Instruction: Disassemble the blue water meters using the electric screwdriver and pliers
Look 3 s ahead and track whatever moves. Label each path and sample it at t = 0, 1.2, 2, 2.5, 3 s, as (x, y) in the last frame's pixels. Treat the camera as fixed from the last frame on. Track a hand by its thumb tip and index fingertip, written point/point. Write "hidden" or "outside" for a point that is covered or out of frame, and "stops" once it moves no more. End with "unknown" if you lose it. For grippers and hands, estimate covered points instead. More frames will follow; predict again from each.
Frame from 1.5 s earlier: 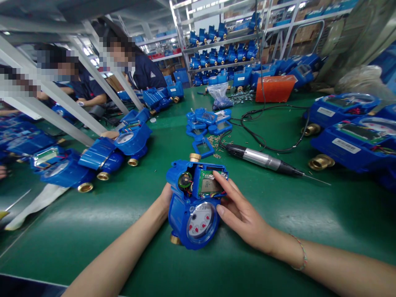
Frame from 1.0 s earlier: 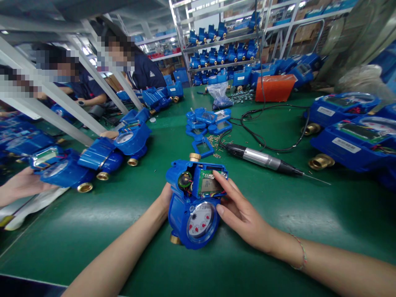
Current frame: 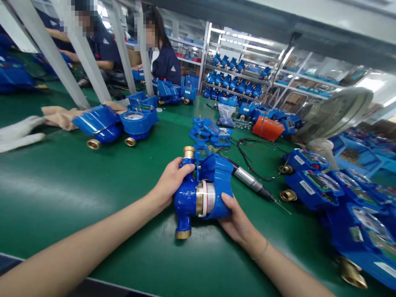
blue water meter with dial and exposed LCD board: (201, 194) (198, 203) (194, 195) (194, 197) (193, 202)
left hand: (198, 165)/(192, 164) (198, 167)/(193, 163) (190, 158)/(189, 160) unknown
right hand: (219, 192)/(213, 175) (228, 193)/(211, 194) (229, 184)/(207, 188) (228, 183)/(205, 193) (227, 182)/(210, 212)

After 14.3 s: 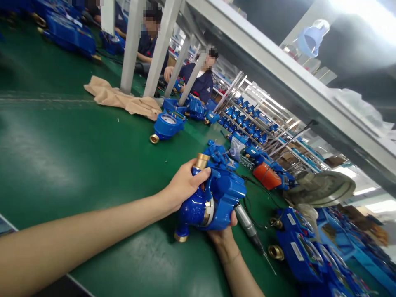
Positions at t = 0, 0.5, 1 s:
left hand: (212, 170)/(205, 172) (218, 176)/(210, 178) (212, 169)/(205, 174)
right hand: (233, 208)/(210, 196) (238, 217)/(213, 193) (225, 214)/(210, 199)

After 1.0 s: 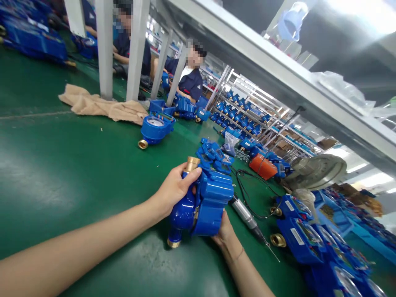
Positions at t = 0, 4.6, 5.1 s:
blue water meter with dial and exposed LCD board: (201, 202) (204, 224) (192, 213)
right hand: (221, 211)/(206, 197) (213, 227)/(214, 200) (211, 217)/(210, 200)

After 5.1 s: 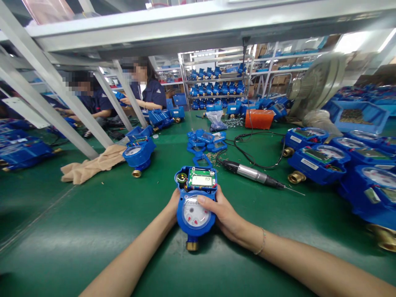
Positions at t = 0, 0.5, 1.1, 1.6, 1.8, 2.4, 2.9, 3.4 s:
blue water meter with dial and exposed LCD board: (196, 202) (193, 204) (196, 212) (202, 217) (204, 218) (201, 232) (202, 224) (196, 219)
left hand: (195, 180)/(198, 182) (185, 173)/(185, 176) (175, 178)/(187, 178) (180, 181)/(187, 191) (180, 184)/(188, 191) (175, 206)/(185, 192) (181, 190)/(188, 189) (179, 182)/(186, 186)
right hand: (198, 199)/(204, 184) (196, 196)/(200, 185) (199, 192)/(201, 172) (195, 199)/(191, 181) (196, 201)/(192, 181) (200, 230)/(190, 188) (194, 208)/(192, 183) (194, 194)/(198, 177)

